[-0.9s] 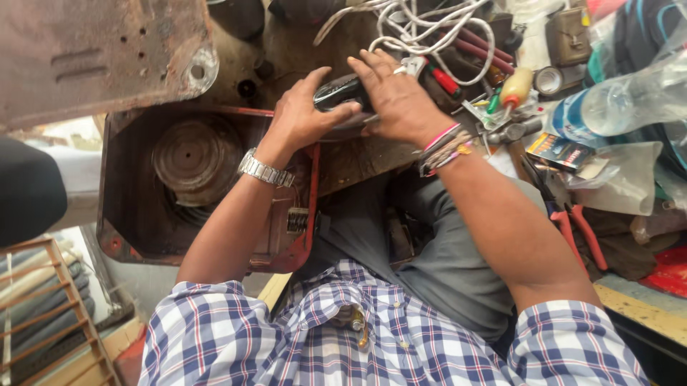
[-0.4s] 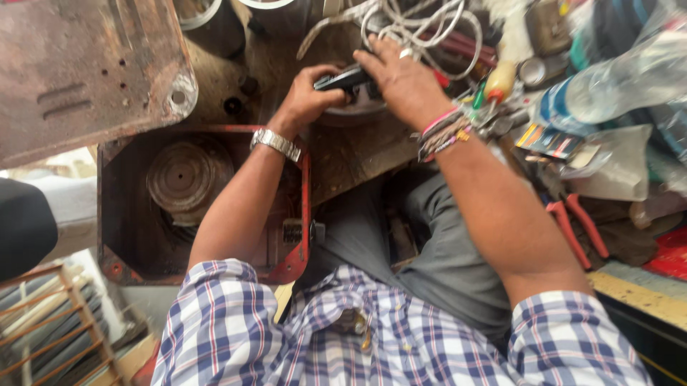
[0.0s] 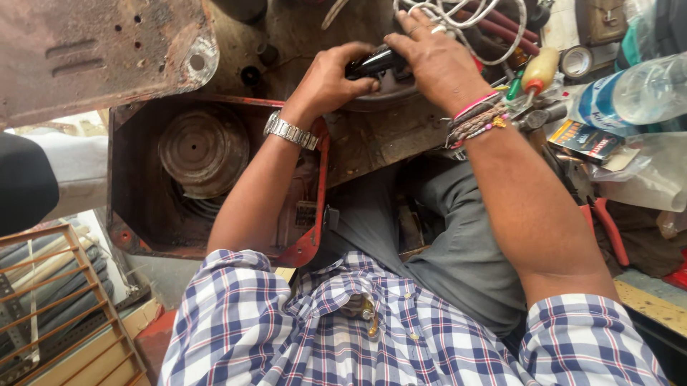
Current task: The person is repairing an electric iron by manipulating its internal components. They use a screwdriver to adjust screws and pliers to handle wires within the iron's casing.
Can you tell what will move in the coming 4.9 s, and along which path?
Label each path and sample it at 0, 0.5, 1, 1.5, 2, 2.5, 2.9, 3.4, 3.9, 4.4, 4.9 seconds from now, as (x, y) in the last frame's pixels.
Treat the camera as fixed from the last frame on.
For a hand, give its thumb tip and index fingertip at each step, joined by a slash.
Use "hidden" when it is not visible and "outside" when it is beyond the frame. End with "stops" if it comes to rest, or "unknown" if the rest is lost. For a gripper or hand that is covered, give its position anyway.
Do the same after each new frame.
left hand: (377, 83)/(371, 46) (360, 63)/(357, 53) (363, 74)/(362, 59) (367, 72)/(363, 58) (373, 68)/(364, 55) (371, 69)/(363, 53) (373, 69)/(364, 55) (375, 69)/(363, 57) (370, 71)/(358, 58) stops
right hand: (417, 60)/(391, 33) (437, 63)/(445, 42) (438, 60)/(444, 49) (445, 81)/(454, 64) (441, 119)/(461, 102) (435, 112)/(444, 97) (442, 107)/(455, 95) (432, 109)/(444, 101) (396, 78)/(397, 73) (383, 69)/(392, 76) (386, 73)/(393, 78)

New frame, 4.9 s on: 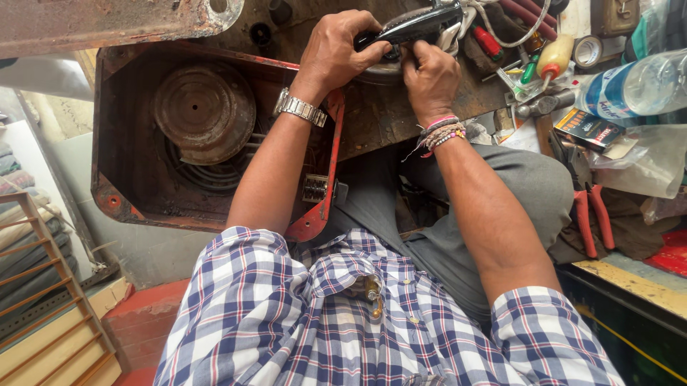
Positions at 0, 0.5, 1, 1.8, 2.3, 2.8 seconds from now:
right hand: (406, 49)/(413, 56) (406, 46)/(416, 59) (453, 96)/(462, 85) (401, 48)/(410, 56) (405, 52)/(410, 57) (407, 50)/(408, 44)

